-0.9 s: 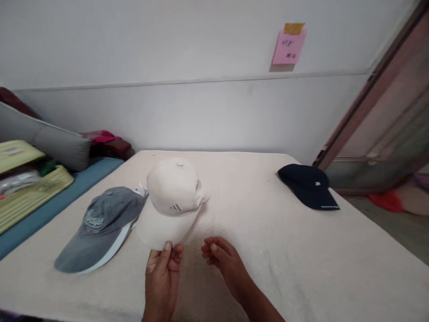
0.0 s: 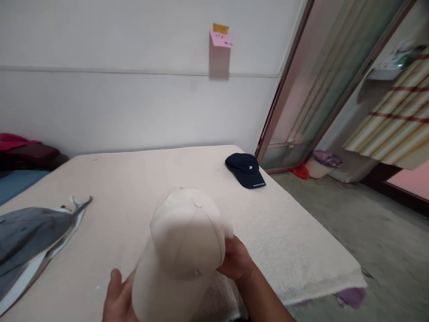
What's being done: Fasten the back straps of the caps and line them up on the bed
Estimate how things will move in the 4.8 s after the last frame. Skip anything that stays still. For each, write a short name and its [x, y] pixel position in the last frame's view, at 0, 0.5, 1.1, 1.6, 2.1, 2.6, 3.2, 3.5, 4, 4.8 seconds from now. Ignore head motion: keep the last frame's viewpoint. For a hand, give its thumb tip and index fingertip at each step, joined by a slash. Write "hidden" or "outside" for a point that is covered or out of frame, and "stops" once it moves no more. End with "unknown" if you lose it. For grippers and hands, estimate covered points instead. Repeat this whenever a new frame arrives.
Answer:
beige baseball cap: [182, 252] [159, 287] [166, 305] [168, 305] [166, 311] [167, 314] [165, 321] outside outside outside
left hand: [123, 268]/[154, 267] [120, 286]/[124, 269] [147, 284]/[158, 274] [155, 286]/[166, 261] [160, 263]/[165, 255] [162, 264]/[169, 257] [161, 267]/[164, 260] [160, 267]/[163, 262] [164, 269]/[167, 263] [170, 272]/[170, 279]
right hand: [217, 245]/[208, 236] [208, 284]/[190, 269] [188, 245]/[182, 256] [186, 236]/[179, 248] [188, 239]/[183, 238] [187, 239]/[182, 242] [175, 254]/[180, 261] [174, 256]/[180, 262] [176, 262]/[181, 266] [178, 272]/[180, 274]

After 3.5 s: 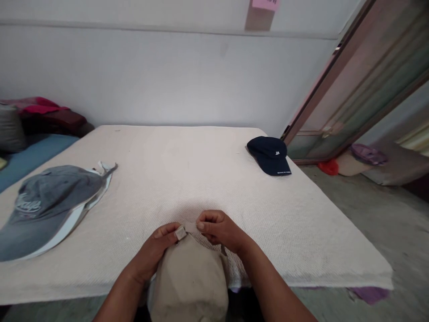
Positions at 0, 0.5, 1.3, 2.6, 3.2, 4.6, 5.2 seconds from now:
beige baseball cap: [190, 277] [190, 280] [191, 288] [191, 283] [190, 284] [191, 287] [192, 289]
left hand: [184, 232]/[185, 228] [186, 234]/[188, 230] [192, 237]/[191, 243] [190, 234]/[193, 244] [187, 233]/[196, 237] [194, 245]/[194, 242] [196, 245]/[200, 242]
right hand: [198, 224]/[202, 231] [198, 230]/[202, 234] [201, 238]/[202, 241] [198, 237]/[201, 238] [200, 230]/[201, 237] [202, 242]/[200, 238] [194, 246]/[195, 240]

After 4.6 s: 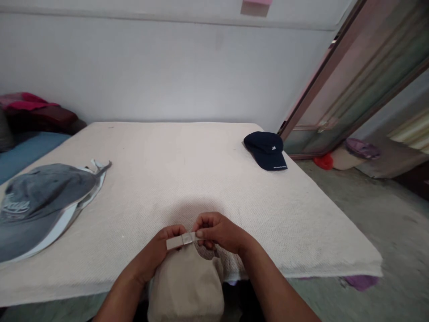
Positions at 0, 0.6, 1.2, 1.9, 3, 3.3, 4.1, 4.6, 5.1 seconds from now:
beige baseball cap: [186, 283] [188, 285] [188, 285] [190, 287] [192, 255] [194, 247] [178, 202] [232, 147] [234, 150]
left hand: [190, 242]/[190, 239] [191, 241]/[196, 238] [187, 246]/[191, 244] [190, 250]/[200, 241] [175, 220]/[187, 221] [166, 218]/[173, 211] [144, 200]/[149, 189] [165, 205]/[169, 199] [167, 208]/[168, 203]
right hand: [198, 238]/[196, 234] [190, 242]/[191, 236] [197, 240]/[194, 236] [188, 246]/[190, 239] [216, 204]/[213, 205] [220, 197]/[217, 202] [216, 207]/[206, 196] [248, 153]/[248, 151] [253, 157]/[251, 157]

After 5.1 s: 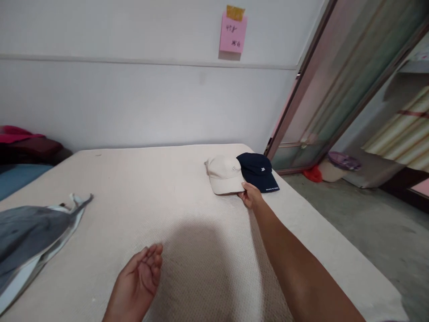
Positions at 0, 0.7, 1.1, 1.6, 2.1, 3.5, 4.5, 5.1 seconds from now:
gray baseball cap with Always lettering: [29, 235] [29, 235] [29, 235] [29, 235] [8, 260] outside [180, 279] [164, 306]
left hand: [151, 254]/[153, 246] [50, 286]/[37, 285] outside outside outside outside unknown
right hand: [244, 180]/[242, 180] [225, 226]/[226, 223] [202, 239]/[201, 236] [200, 236]/[201, 234] [200, 236]/[201, 234] [194, 233]/[194, 231] [200, 255]/[193, 237] [206, 258]/[184, 263]

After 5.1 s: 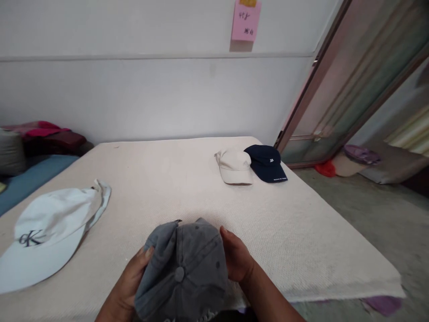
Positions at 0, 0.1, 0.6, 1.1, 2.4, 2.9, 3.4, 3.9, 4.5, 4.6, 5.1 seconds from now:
gray baseball cap with Always lettering: [182, 269] [178, 270] [188, 275] [195, 276] [204, 291] [202, 291] [204, 293] [203, 298] stops
left hand: [156, 249]/[153, 250] [145, 253]/[140, 254] [161, 236]/[164, 232] [174, 229]/[178, 229] [194, 231]/[196, 230] [187, 229]/[189, 227] [189, 231]/[190, 232] [193, 238]/[196, 241] [196, 240]/[191, 241] [195, 242]/[192, 241] [193, 237]/[191, 242]
right hand: [221, 227]/[202, 231] [220, 229]/[206, 217] [223, 227]/[215, 217] [229, 210]/[229, 202] [197, 227]/[199, 230] [199, 226]/[198, 232] [197, 229]/[200, 238] [198, 240]/[201, 246] [198, 237]/[200, 240] [197, 239]/[199, 241] [196, 244]/[194, 236]

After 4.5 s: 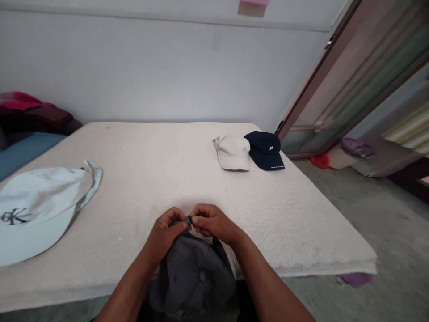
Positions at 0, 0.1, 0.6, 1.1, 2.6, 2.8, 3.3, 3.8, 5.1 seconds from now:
left hand: [190, 222]/[185, 223] [190, 224]/[186, 223] [187, 219]/[185, 224] [187, 217]/[184, 222] [190, 224]/[189, 223] [192, 224]/[190, 224] [194, 225]/[192, 227] [197, 231]/[195, 230] [198, 228]/[195, 231]
right hand: [192, 219]/[194, 222] [191, 221]/[193, 223] [190, 225]/[188, 218] [191, 225]/[190, 219] [195, 223]/[197, 223] [196, 227]/[198, 225] [196, 227]/[198, 227] [200, 232]/[202, 231] [198, 225]/[200, 226]

